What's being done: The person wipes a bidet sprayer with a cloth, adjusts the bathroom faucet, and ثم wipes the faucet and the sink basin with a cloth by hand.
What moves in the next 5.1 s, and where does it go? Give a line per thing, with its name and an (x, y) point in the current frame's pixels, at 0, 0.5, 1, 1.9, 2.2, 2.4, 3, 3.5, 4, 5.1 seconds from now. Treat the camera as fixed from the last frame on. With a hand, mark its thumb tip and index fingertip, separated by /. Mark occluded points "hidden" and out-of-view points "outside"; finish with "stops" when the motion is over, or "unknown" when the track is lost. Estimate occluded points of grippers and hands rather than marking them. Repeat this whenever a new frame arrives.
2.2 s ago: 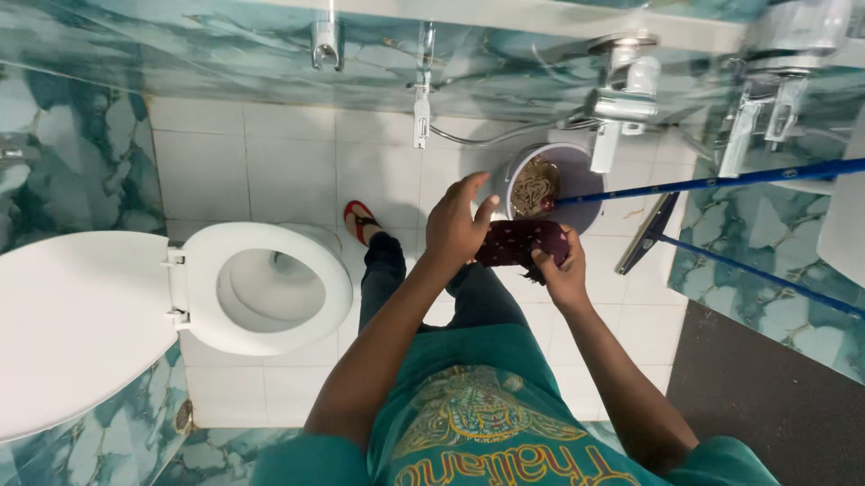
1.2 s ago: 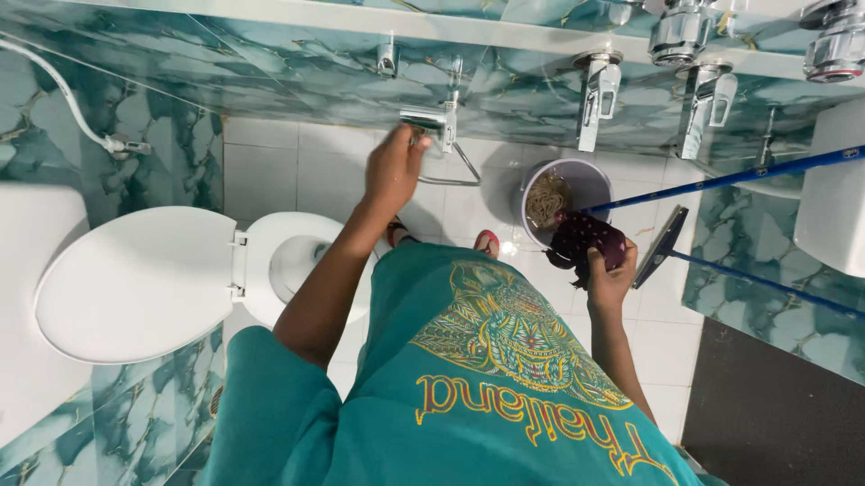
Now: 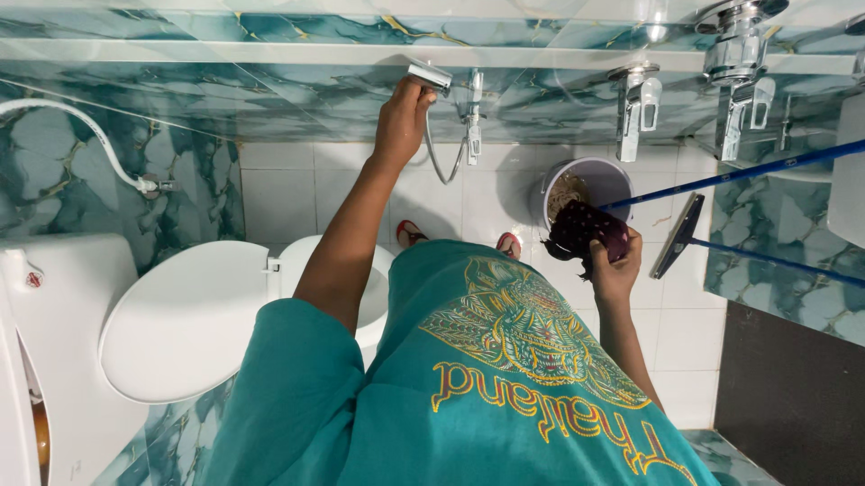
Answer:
maroon patterned cloth: (587, 232) (584, 241) (666, 306) outside outside outside outside outside outside outside
string mop with blue handle: (683, 188) (683, 188) (683, 188) (683, 188) (683, 188) (683, 188) (825, 91) (617, 144) (590, 128) (594, 136)
left hand: (430, 93)/(428, 86) (424, 126)/(414, 117) (585, 298)/(606, 270) outside outside outside outside outside/(846, 157) (752, 102)/(735, 93) (725, 104)/(704, 91)
right hand: (596, 242)/(614, 231) (581, 252)/(597, 239) (685, 323)/(688, 305) outside outside outside outside outside outside outside

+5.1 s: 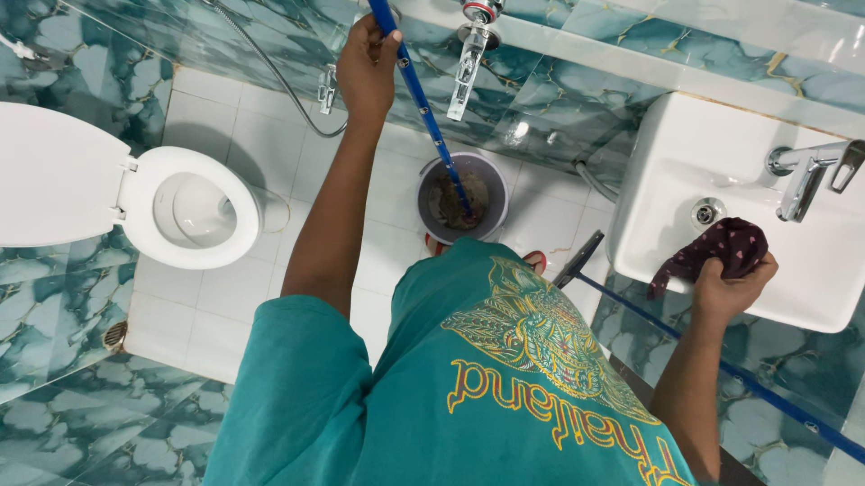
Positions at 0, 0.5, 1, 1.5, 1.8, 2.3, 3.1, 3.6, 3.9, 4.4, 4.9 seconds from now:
maroon patterned cloth: (719, 251) (726, 247) (747, 253) (745, 230) (723, 240) (733, 239) (719, 228) (744, 220) (739, 234) (719, 231) (698, 222)
string mop with blue handle: (424, 108) (419, 105) (404, 108) stops
chrome sink faucet lever: (847, 165) (847, 165) (847, 165) (864, 152) outside (816, 168) (816, 168) (816, 168) (816, 168) (816, 168) (831, 163)
left hand: (399, 34)/(383, 16) (476, 150)/(464, 160) (782, 209)/(849, 191) (818, 195)/(846, 183) (855, 202)/outside (744, 214)/(738, 209) (745, 182)/(748, 203) (740, 181)/(744, 199) (735, 190)/(725, 216) (725, 187)/(711, 214) (722, 180)/(701, 198)
right hand: (717, 262)/(748, 249) (723, 254)/(757, 245) (761, 249)/(777, 246) (769, 218)/(769, 207) (761, 218)/(764, 201) (769, 223)/(767, 214) (736, 215)/(729, 218) (753, 218)/(780, 209) (746, 218)/(735, 218) (759, 228)/(741, 216) outside/(849, 197)

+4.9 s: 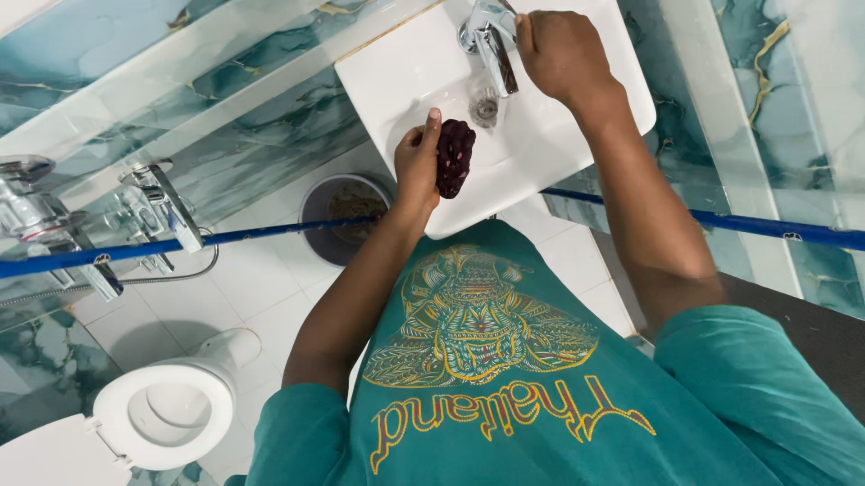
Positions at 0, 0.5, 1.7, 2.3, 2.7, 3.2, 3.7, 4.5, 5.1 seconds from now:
maroon patterned cloth: (454, 157) (470, 157) (470, 132) (393, 43) (407, 42) (360, 118) (410, 188) (447, 206) (477, 169)
left hand: (433, 112)/(442, 131) (448, 145)/(470, 122) (448, 136)/(458, 111) (376, 96)/(365, 33) (421, 78)/(432, 37) (369, 150)/(369, 114) (411, 205)/(418, 172) (430, 205)/(438, 168) (479, 178)/(465, 154)
right hand: (521, 12)/(532, 44) (509, 136)/(506, 121) (452, 181)/(495, 81) (397, 101)/(378, 47) (421, 107)/(393, 85) (392, 168)/(358, 141) (425, 219)/(404, 196) (447, 220)/(436, 194) (484, 195)/(472, 145)

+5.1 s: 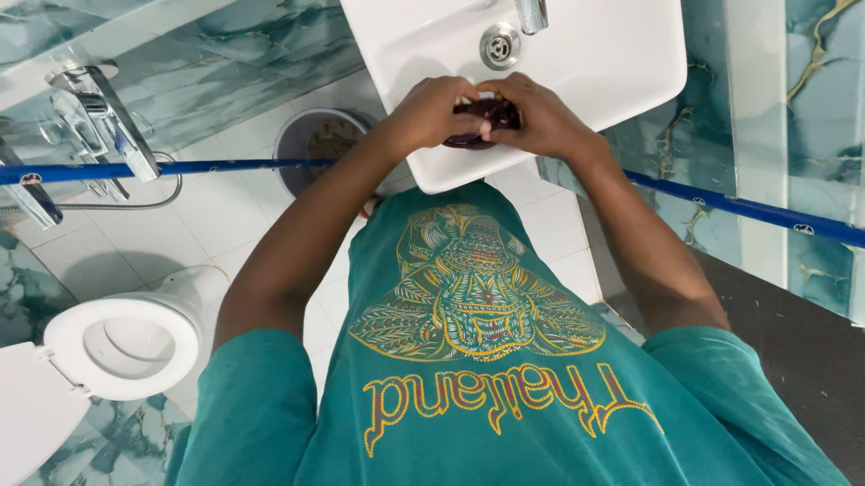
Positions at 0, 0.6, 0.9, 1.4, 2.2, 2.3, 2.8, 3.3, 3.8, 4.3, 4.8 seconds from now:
maroon patterned cloth: (482, 120) (499, 109) (501, 99) (502, 101) (569, 80) (584, 74) (606, 61) outside (513, 25) (513, 81) outside
left hand: (483, 131)/(470, 101) (476, 124)/(473, 118) (497, 111)/(492, 108) (480, 105)/(477, 105) (544, 91)/(555, 75) (566, 75)/(577, 68) (582, 72)/(591, 70) (593, 19)/outside (502, 39)/(506, 33) (487, 81)/(493, 84) outside
right hand: (488, 151)/(481, 92) (500, 124)/(483, 107) (506, 104)/(490, 88) (512, 105)/(500, 89) (586, 92)/(565, 76) (594, 77)/(572, 50) (623, 74)/(603, 50) (626, 7)/outside (530, 33)/(521, 18) (524, 84)/(511, 71) outside

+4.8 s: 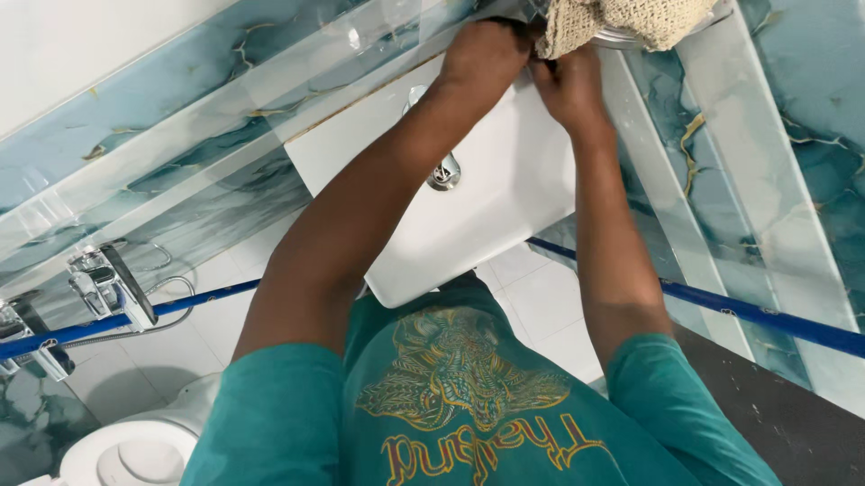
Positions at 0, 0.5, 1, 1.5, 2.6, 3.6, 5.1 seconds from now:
maroon patterned cloth: (530, 40) (536, 73) (542, 101) (547, 126) (401, 238) (402, 183) (461, 151)
left hand: (509, 53)/(518, 43) (517, 38)/(513, 34) (523, 50)/(519, 54) (535, 146)/(529, 152) (386, 227)/(382, 222) (378, 197)/(380, 194) (444, 184)/(446, 179)
right hand: (533, 60)/(533, 43) (518, 52)/(516, 41) (530, 70)/(532, 57) (547, 143)/(540, 129) (397, 226)/(393, 199) (401, 181)/(406, 175) (463, 165)/(470, 145)

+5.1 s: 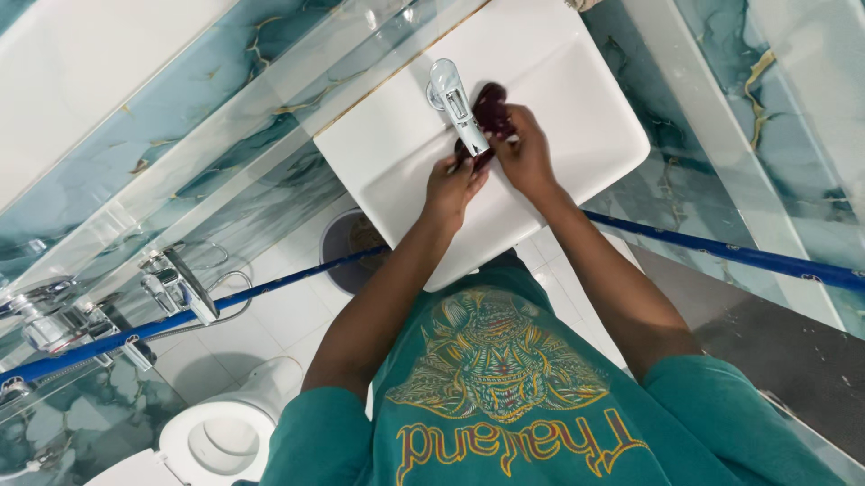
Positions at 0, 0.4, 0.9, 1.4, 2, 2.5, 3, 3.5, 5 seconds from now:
maroon patterned cloth: (487, 121) (430, 194) (445, 214) (416, 226) (418, 228) (474, 231) (439, 238) (384, 175) (364, 169)
left hand: (472, 159)/(474, 153) (418, 223)/(390, 192) (445, 252)/(436, 200) (413, 219)/(420, 205) (409, 244)/(390, 192) (397, 253)/(400, 249) (397, 252)/(415, 235) (325, 185)/(321, 172) (343, 219)/(340, 194)
right hand: (490, 136)/(495, 114) (452, 208)/(450, 191) (474, 208)/(468, 200) (435, 255)/(435, 227) (456, 206)/(454, 198) (533, 133)/(530, 130) (485, 244)/(480, 222) (433, 146)/(410, 134) (356, 194)/(322, 175)

